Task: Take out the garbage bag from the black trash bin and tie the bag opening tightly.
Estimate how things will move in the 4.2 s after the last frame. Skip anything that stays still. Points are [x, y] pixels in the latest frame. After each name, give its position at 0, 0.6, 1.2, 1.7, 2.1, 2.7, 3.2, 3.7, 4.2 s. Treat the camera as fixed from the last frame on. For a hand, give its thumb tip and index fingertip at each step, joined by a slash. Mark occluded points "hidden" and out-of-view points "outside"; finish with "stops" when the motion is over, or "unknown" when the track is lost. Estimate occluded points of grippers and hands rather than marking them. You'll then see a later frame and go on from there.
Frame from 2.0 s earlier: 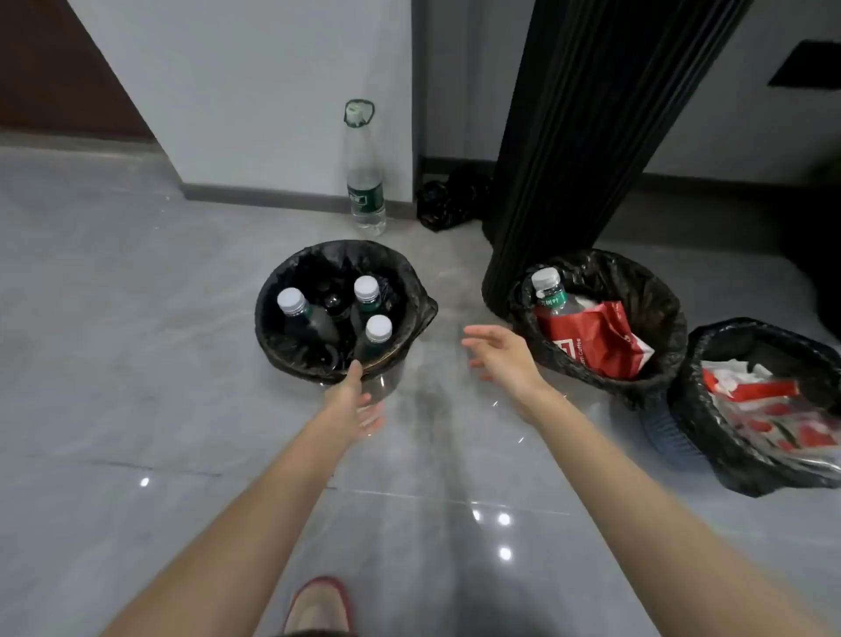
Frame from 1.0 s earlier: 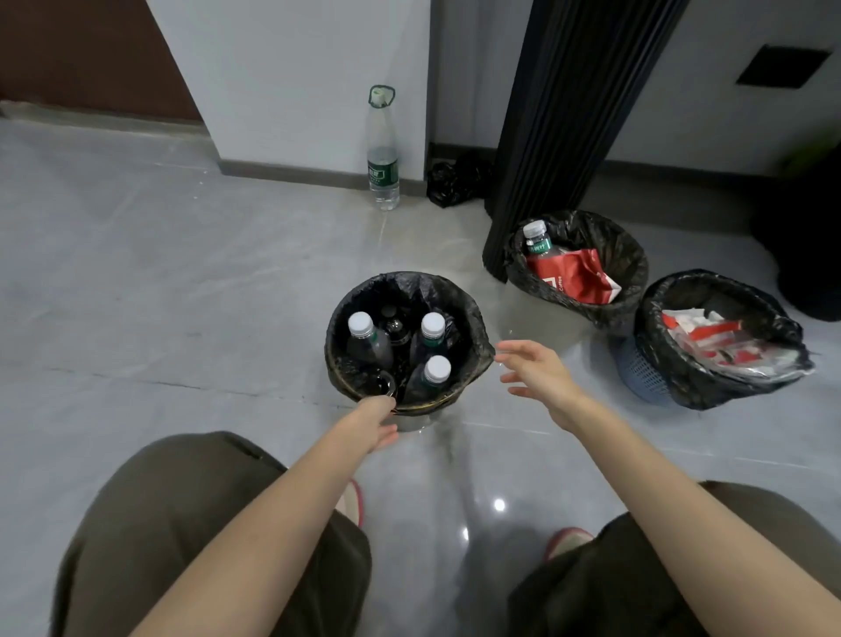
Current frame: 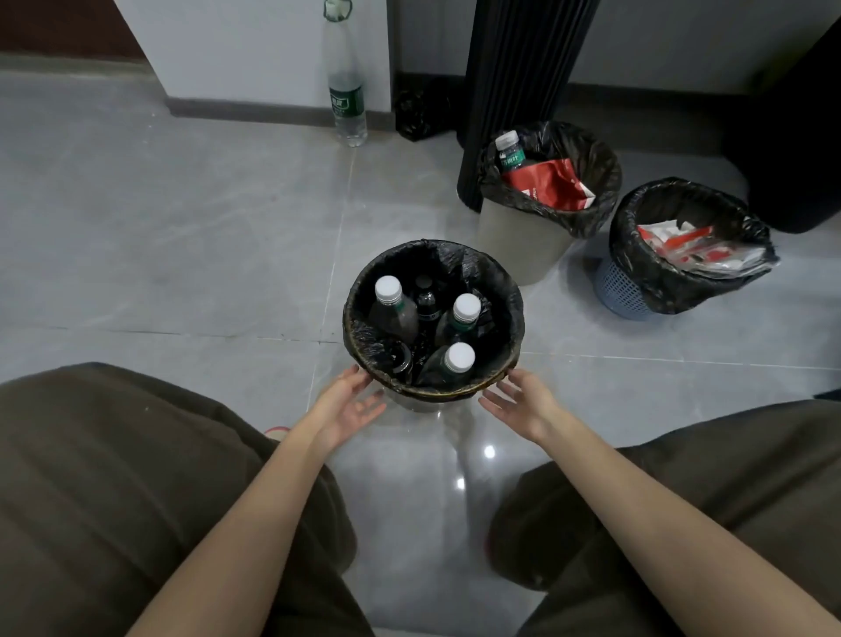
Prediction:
left hand: [372, 378]/[376, 360] [370, 368]/[373, 371] [352, 327]/[335, 334] [368, 274]/[348, 287] [336, 247]/[344, 256] [323, 256]/[317, 241] [316, 242]/[322, 250] [344, 242]/[352, 238] [362, 242]/[371, 237]
right hand: [499, 377]/[491, 372] [508, 376]/[497, 381] [527, 338]/[537, 353] [517, 296]/[516, 313] [517, 267]/[505, 264] [507, 296]/[506, 282] [487, 273]/[478, 280] [448, 292]/[464, 275] [420, 328]/[469, 263]

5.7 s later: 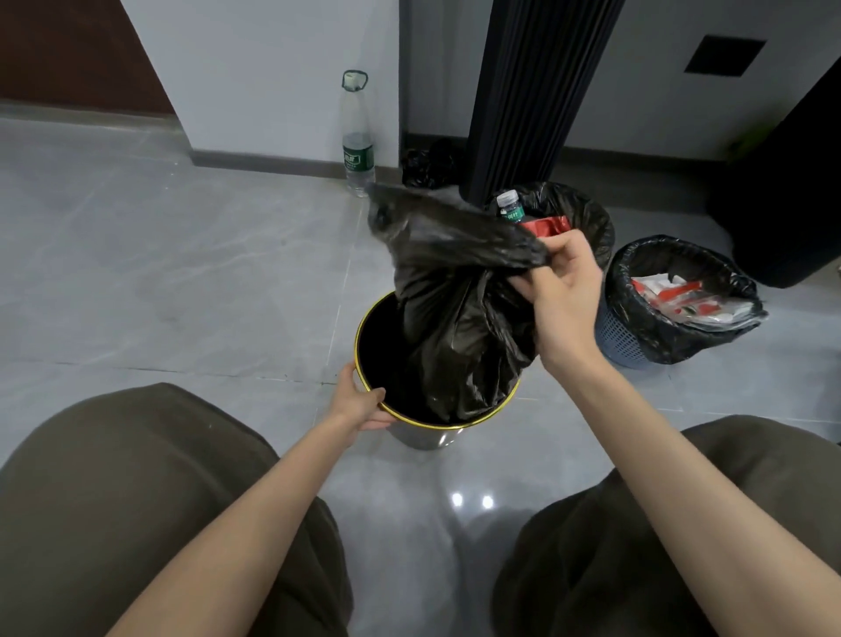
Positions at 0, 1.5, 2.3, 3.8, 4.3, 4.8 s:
black trash bin with gold rim: [431, 372] [422, 236] [418, 251] stops
black garbage bag of bottles: [460, 322] [503, 318] [462, 441] [448, 468] [442, 465] [438, 445]
left hand: [382, 395]/[363, 362] [437, 257]/[423, 256] [416, 353]/[392, 351] [393, 370]/[389, 373] [360, 359]/[372, 368] [423, 373]/[422, 382]
right hand: [520, 261]/[533, 255] [548, 294]/[558, 301] [476, 388]/[487, 388] [402, 403]/[393, 412] [425, 446]/[423, 387] [502, 397]/[513, 418]

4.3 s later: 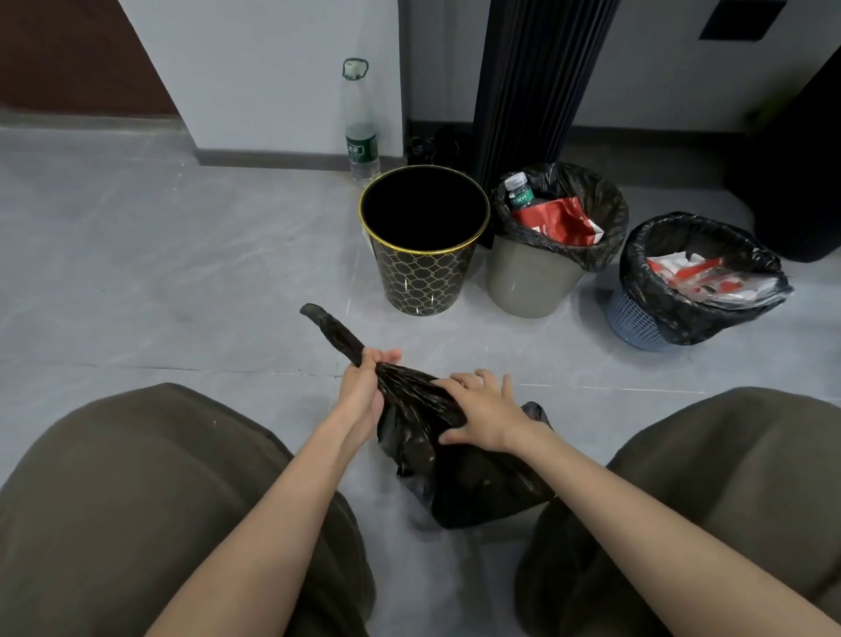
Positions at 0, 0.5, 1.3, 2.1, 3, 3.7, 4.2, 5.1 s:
black garbage bag of bottles: [457, 453] [452, 433] [456, 426] [451, 427] [438, 437] [462, 442] stops
left hand: [371, 349]/[383, 358] [435, 361]/[434, 370] [426, 375]/[421, 378] [425, 379]/[425, 371] [451, 415]/[444, 404] [465, 369]/[456, 361] [436, 360]/[433, 370] [505, 421]/[483, 372]
right hand: [439, 435]/[435, 375] [516, 383]/[528, 404] [502, 388]/[521, 383] [508, 372]/[530, 358] [493, 373]/[488, 374] [482, 391]/[484, 366] [461, 398]/[461, 395] [497, 362]/[495, 367]

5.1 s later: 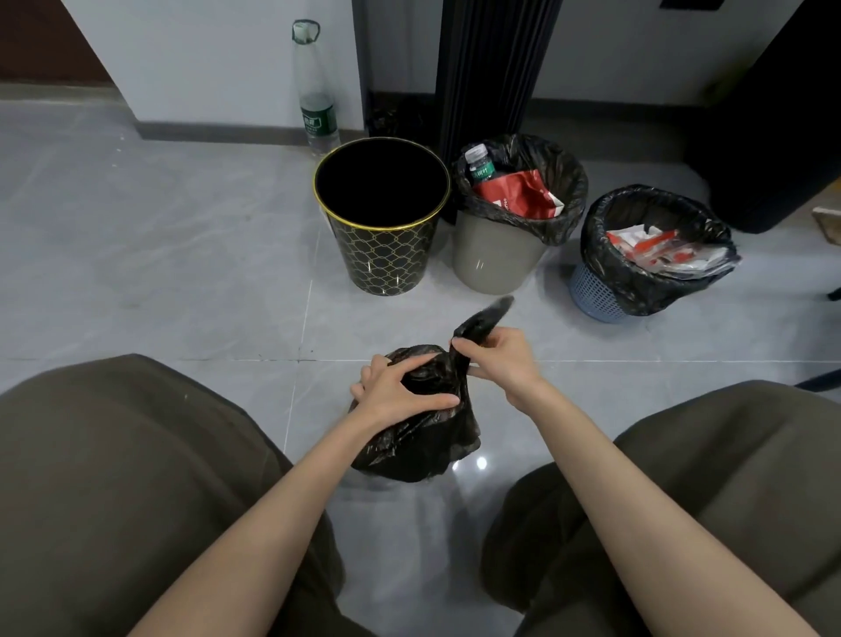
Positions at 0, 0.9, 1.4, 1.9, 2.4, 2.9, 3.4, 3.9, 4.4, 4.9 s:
black garbage bag of bottles: [418, 420] [421, 422] [417, 421] [417, 425] [414, 425] [414, 428] [421, 433] [419, 437] [411, 438] [408, 442]
left hand: [462, 397]/[441, 350] [443, 379]/[435, 392] [435, 375]/[435, 381] [443, 381]/[428, 397] [439, 384]/[428, 393] [449, 383]/[433, 399] [385, 357]/[390, 357] [363, 340]/[376, 290] [341, 366]/[341, 361] [336, 358]/[349, 353]
right hand: [454, 338]/[452, 344] [504, 329]/[485, 326] [449, 387]/[472, 401] [462, 361]/[451, 359] [460, 365]/[472, 390] [469, 341]/[454, 350] [436, 363]/[432, 349] [420, 387]/[406, 366] [433, 392]/[416, 353] [437, 396]/[416, 367]

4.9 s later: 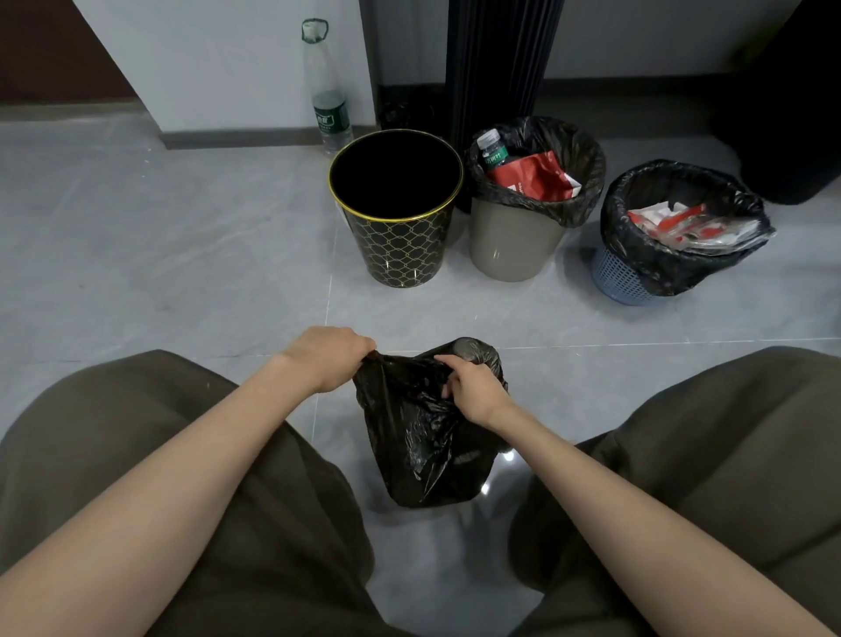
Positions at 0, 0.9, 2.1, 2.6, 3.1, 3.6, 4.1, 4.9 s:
black garbage bag of bottles: [430, 427] [450, 412] [444, 405] [450, 418] stops
left hand: [357, 347]/[369, 342] [378, 314]/[383, 335] [427, 325]/[440, 332] [432, 371]/[460, 358] [431, 346]/[444, 321] [425, 334]/[448, 334] [429, 335]/[425, 336] [453, 350]/[449, 354]
right hand: [457, 382]/[436, 354] [420, 377]/[439, 394] [468, 351]/[452, 365] [483, 335]/[467, 338] [483, 340]/[474, 352] [474, 340]/[479, 349] [473, 343]/[477, 354] [451, 342]/[440, 351]

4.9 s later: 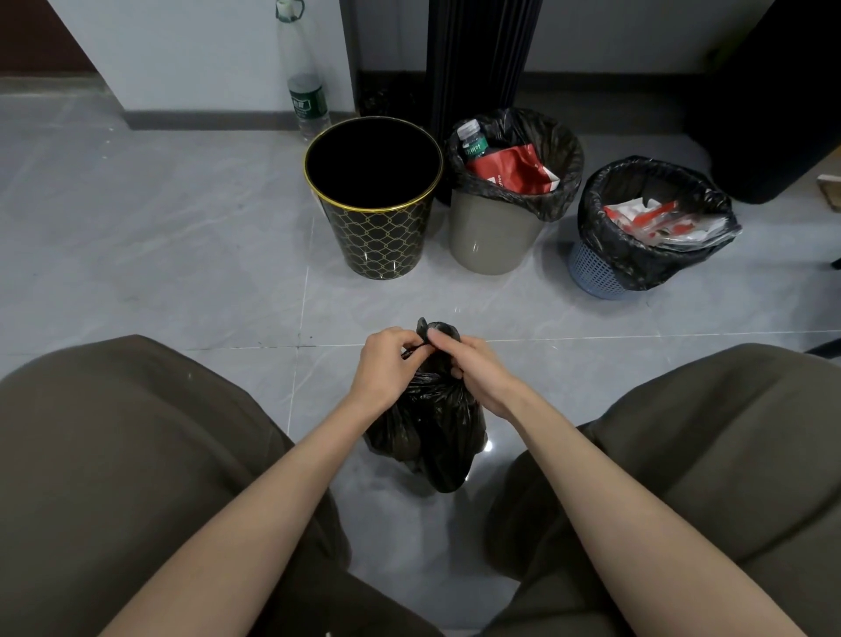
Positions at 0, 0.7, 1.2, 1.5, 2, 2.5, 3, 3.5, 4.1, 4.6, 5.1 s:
black garbage bag of bottles: [430, 412] [430, 412] [428, 414] [419, 409] [417, 408] [419, 404] [417, 410] [415, 411] [415, 397] stops
left hand: [430, 343]/[427, 347] [413, 357]/[421, 351] [415, 352]/[417, 355] [379, 350]/[388, 355] [382, 335]/[387, 334] [389, 337]/[399, 339] [388, 376]/[410, 351] [403, 353]/[395, 355] [407, 345]/[409, 362] [447, 357]/[453, 368] [434, 357]/[441, 367]
right hand: [429, 335]/[417, 344] [434, 337]/[421, 347] [431, 337]/[415, 344] [449, 338]/[450, 361] [460, 333]/[443, 348] [489, 341]/[482, 351] [469, 329]/[455, 335] [450, 352]/[430, 367] [462, 326]/[449, 352] [471, 313]/[454, 306] [441, 337]/[434, 345]

